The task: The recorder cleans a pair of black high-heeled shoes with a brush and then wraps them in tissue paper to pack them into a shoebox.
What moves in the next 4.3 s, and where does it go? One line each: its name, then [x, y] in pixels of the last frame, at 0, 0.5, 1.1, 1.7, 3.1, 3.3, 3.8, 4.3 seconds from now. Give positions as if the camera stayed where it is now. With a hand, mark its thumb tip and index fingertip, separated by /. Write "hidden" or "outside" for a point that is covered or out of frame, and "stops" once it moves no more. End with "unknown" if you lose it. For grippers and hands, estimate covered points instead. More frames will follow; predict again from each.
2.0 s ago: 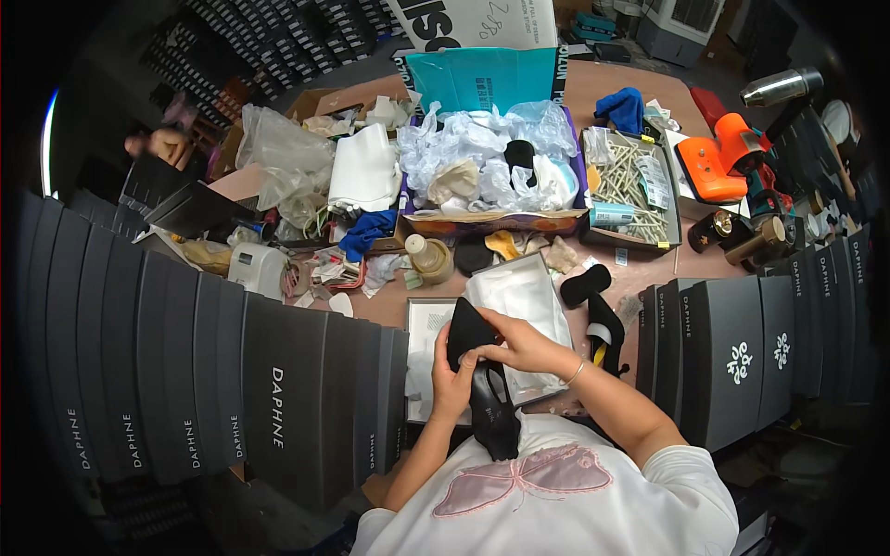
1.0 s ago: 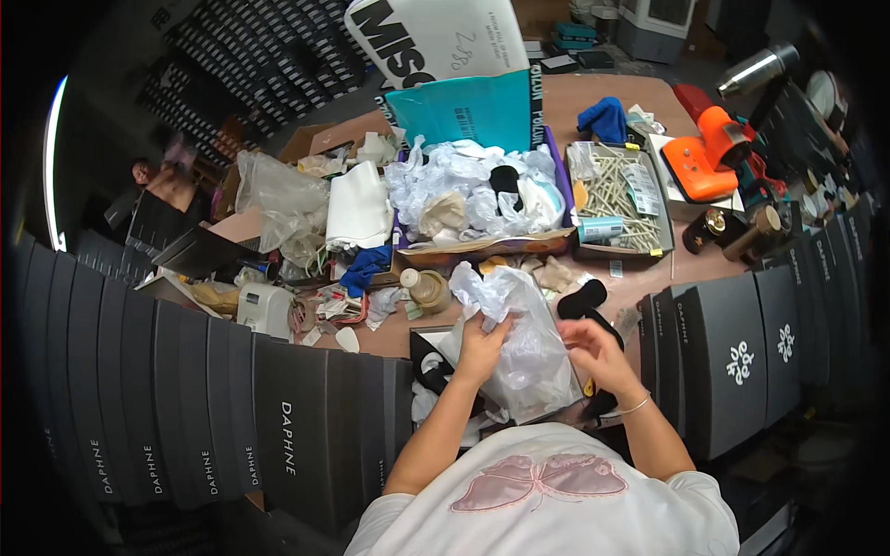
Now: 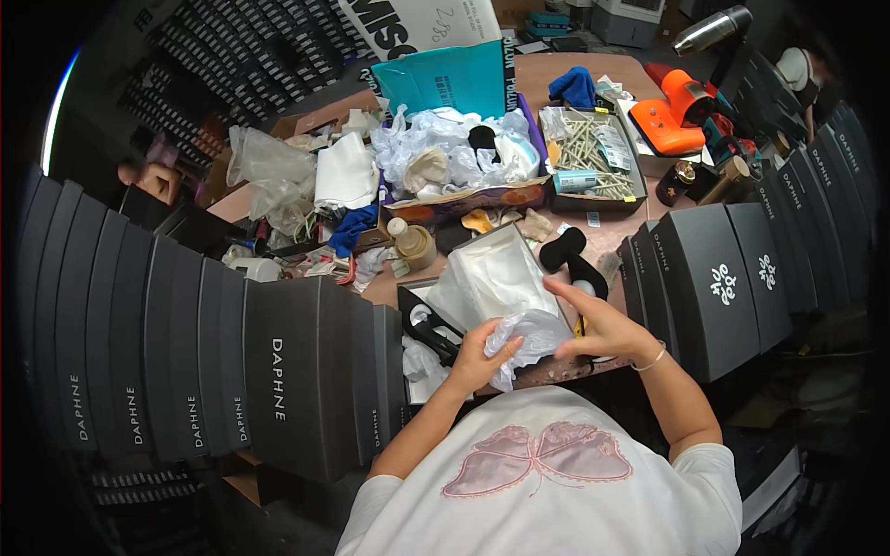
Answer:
crumpled white tissue paper: [526, 341] [533, 347] [535, 338] [517, 353] [550, 322] [526, 327] [587, 347] [614, 324]
left hand: [519, 341]/[517, 326] [513, 354]/[515, 329] [490, 356]/[489, 333] [500, 342]/[514, 328] [530, 343]/[532, 323] [514, 346]/[508, 328] [566, 365]/[566, 346] [572, 311]/[545, 269]
right hand: [554, 345]/[543, 293] [540, 318]/[534, 317] [555, 311]/[543, 300] [543, 356]/[520, 334] [548, 324]/[536, 306] [553, 341]/[553, 311] [579, 354]/[582, 331] [604, 327]/[595, 324]

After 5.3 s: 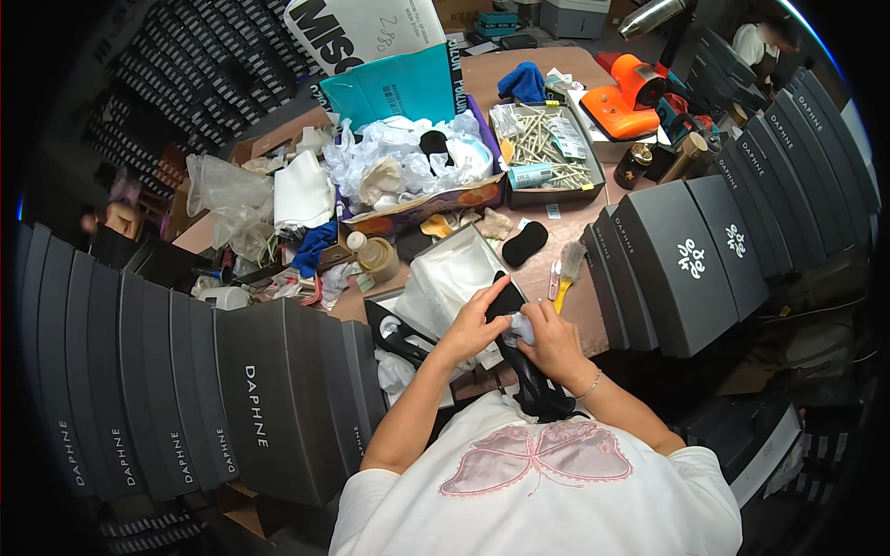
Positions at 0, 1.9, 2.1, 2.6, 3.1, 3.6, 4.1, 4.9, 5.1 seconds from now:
black high-heeled shoe: [526, 354] [522, 352] [523, 356] [523, 356] [521, 350] [521, 344] [513, 342] [468, 328] [466, 315]
crumpled white tissue paper: [520, 328] [509, 332] [513, 338] [515, 339] [513, 329] [508, 319] [504, 314] [464, 292] [468, 285]
yellow shoe brush: [566, 278] [566, 278] [566, 278] [566, 278] [566, 278] [566, 278] [566, 278] [578, 290] [550, 251]
left hand: [509, 320]/[507, 277] [498, 322]/[506, 277] [501, 330]/[509, 284] [501, 329]/[509, 284] [498, 324]/[505, 278] [498, 326]/[502, 271] [500, 318]/[475, 266] [474, 320]/[489, 326] [474, 312]/[485, 309]
right hand: [521, 341]/[524, 314] [510, 323]/[509, 276] [513, 323]/[517, 287] [524, 321]/[516, 286] [513, 345]/[512, 288] [519, 323]/[511, 294] [520, 316]/[522, 286] [576, 289]/[579, 275] [565, 296]/[562, 259]

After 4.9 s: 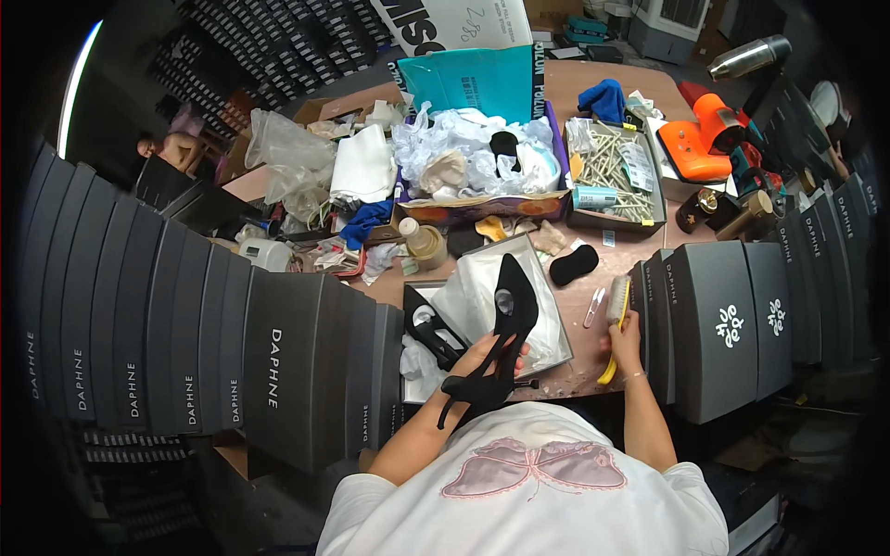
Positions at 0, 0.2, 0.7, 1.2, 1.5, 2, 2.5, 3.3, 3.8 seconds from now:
black high-heeled shoe: [501, 338] [502, 325] [512, 354] [515, 339] [513, 335] [478, 367] [465, 362] [467, 394] [472, 339]
crumpled white tissue paper: [505, 302] [511, 296] [524, 340] [523, 323] hidden hidden hidden hidden hidden
yellow shoe brush: [616, 327] [597, 290] [588, 290] [560, 276] [552, 263] [510, 283] [621, 312] [622, 330] [622, 330]
left hand: [508, 331]/[521, 341] [510, 324]/[521, 324] [514, 362]/[501, 312] [506, 350]/[493, 314] [459, 348]/[489, 354] [482, 349]/[508, 346] [460, 345]/[486, 348] [461, 353]/[491, 350] [473, 311]/[486, 298]
right hand: [614, 321]/[621, 308] [601, 331]/[608, 294] [584, 330]/[570, 302] [546, 283]/[561, 229] [531, 309]/[550, 227] [522, 326]/[527, 264] [613, 319]/[625, 296] [507, 144]/[515, 121] [527, 168]/[532, 152]

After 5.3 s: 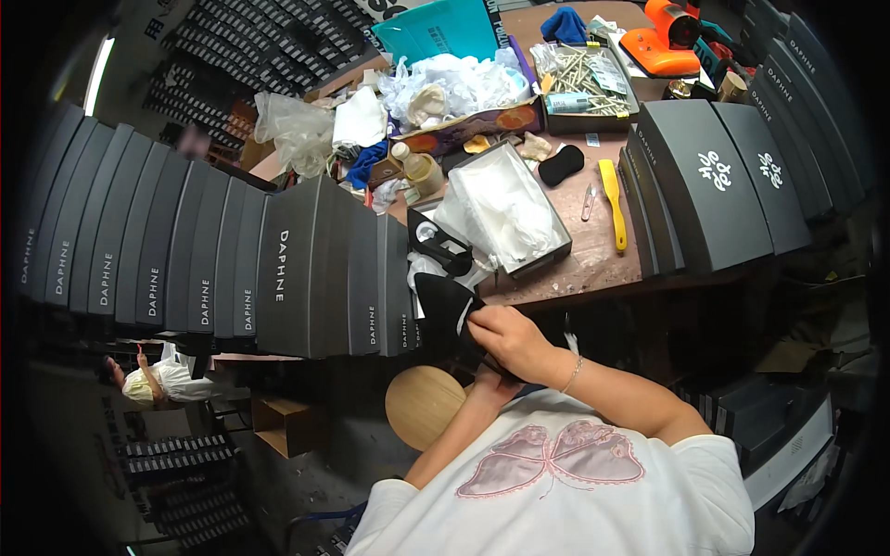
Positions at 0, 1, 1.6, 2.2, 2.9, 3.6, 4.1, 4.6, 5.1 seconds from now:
black high-heeled shoe: [441, 243] [441, 243] [441, 243] [441, 243] [451, 246] [451, 227] [453, 195] [448, 255] [455, 283]
black high-heeled shoe: [456, 317] [462, 348] [521, 373] [456, 306] [514, 198] stops
black sponge: [498, 354] [539, 358] [552, 337] [568, 311] [454, 211] [466, 254] [473, 194] [464, 228] [471, 247]
left hand: [490, 334]/[511, 324] [460, 333]/[476, 325] [479, 330]/[497, 325] [471, 296]/[490, 290] [451, 259]/[449, 260] [427, 236]/[462, 234] [405, 205]/[422, 187] [460, 265]/[486, 266] [445, 271]/[457, 265]
right hand: [490, 347]/[474, 330] [548, 374]/[533, 363] [510, 369]/[504, 361] [582, 339]/[571, 314] [485, 228]/[486, 213] [478, 263]/[475, 260] [474, 204]/[467, 191] [461, 242]/[452, 233] [497, 268]/[484, 259]

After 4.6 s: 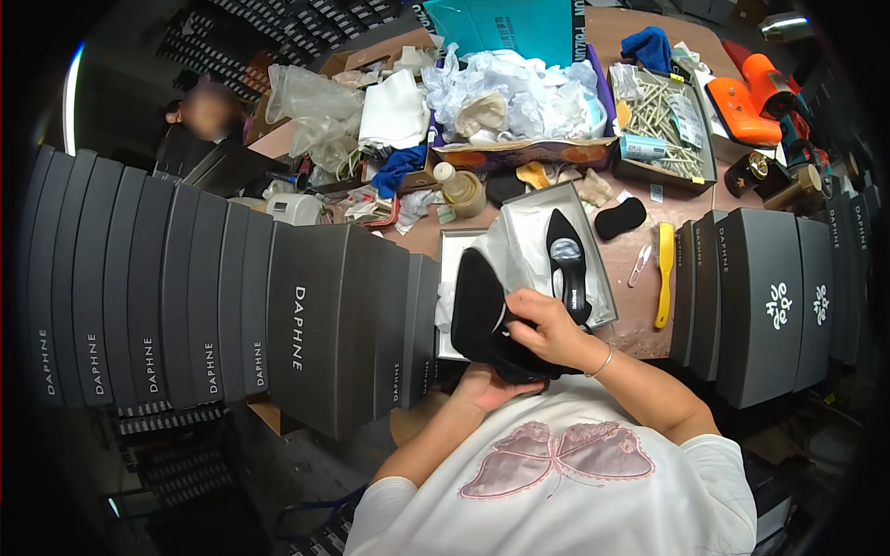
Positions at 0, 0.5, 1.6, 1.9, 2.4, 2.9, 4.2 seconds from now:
black high-heeled shoe: [484, 317] [487, 347] [474, 359] [497, 370] [473, 322] [456, 316] [552, 362]
black sponge: [526, 347] [520, 357] [532, 387] [527, 365] [531, 377] [601, 331] hidden
left hand: [496, 329]/[521, 330] [477, 329]/[490, 321] [484, 328]/[491, 318] [505, 327]/[507, 313] [475, 295]/[492, 291] [465, 304]/[483, 299] [519, 335]/[569, 341]
right hand: [509, 330]/[500, 318] [540, 356]/[527, 342] [527, 378]/[511, 375] [534, 359]/[515, 346] [545, 354]/[530, 346] [594, 354]/[589, 333] [588, 332]/[576, 312]

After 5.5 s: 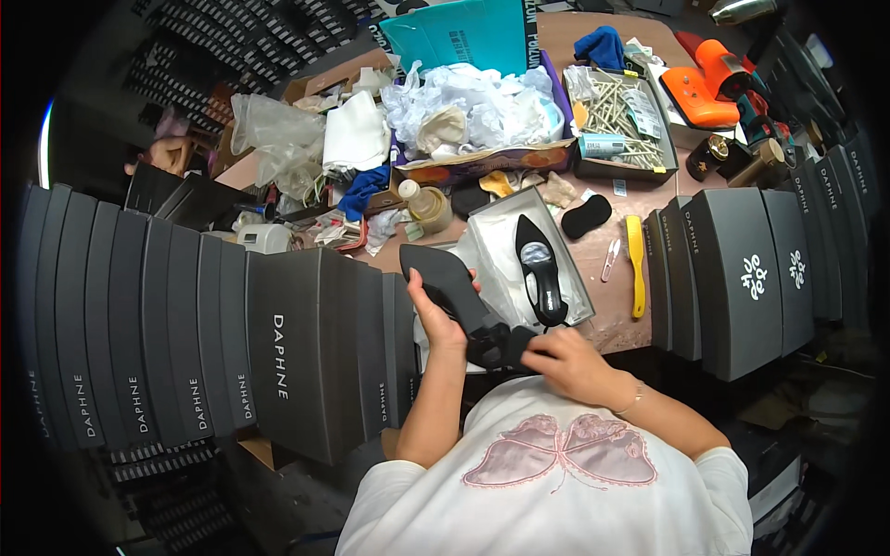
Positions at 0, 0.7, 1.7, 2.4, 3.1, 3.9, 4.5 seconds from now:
black high-heeled shoe: [540, 270] [541, 266] [511, 285] [585, 319] [589, 328] [524, 302] [509, 335]
black sponge: [523, 347] [607, 298] [585, 323] [562, 327] [607, 270] [638, 203] [638, 203]
black sponge: [585, 217] [585, 217] [585, 217] [585, 217] [585, 217] [582, 219] [499, 184]
left hand: [409, 269]/[451, 265] [560, 295]/[536, 277] [488, 296]/[526, 311] [564, 378]/[570, 365] [538, 374]/[558, 360] [487, 271]/[524, 272] [504, 304]/[525, 306]
right hand: [542, 363]/[517, 342] [619, 287]/[608, 277] [587, 346]/[578, 323] [573, 319]/[572, 305] [608, 258]/[588, 246] [597, 219]/[589, 192] [508, 203]/[496, 172]

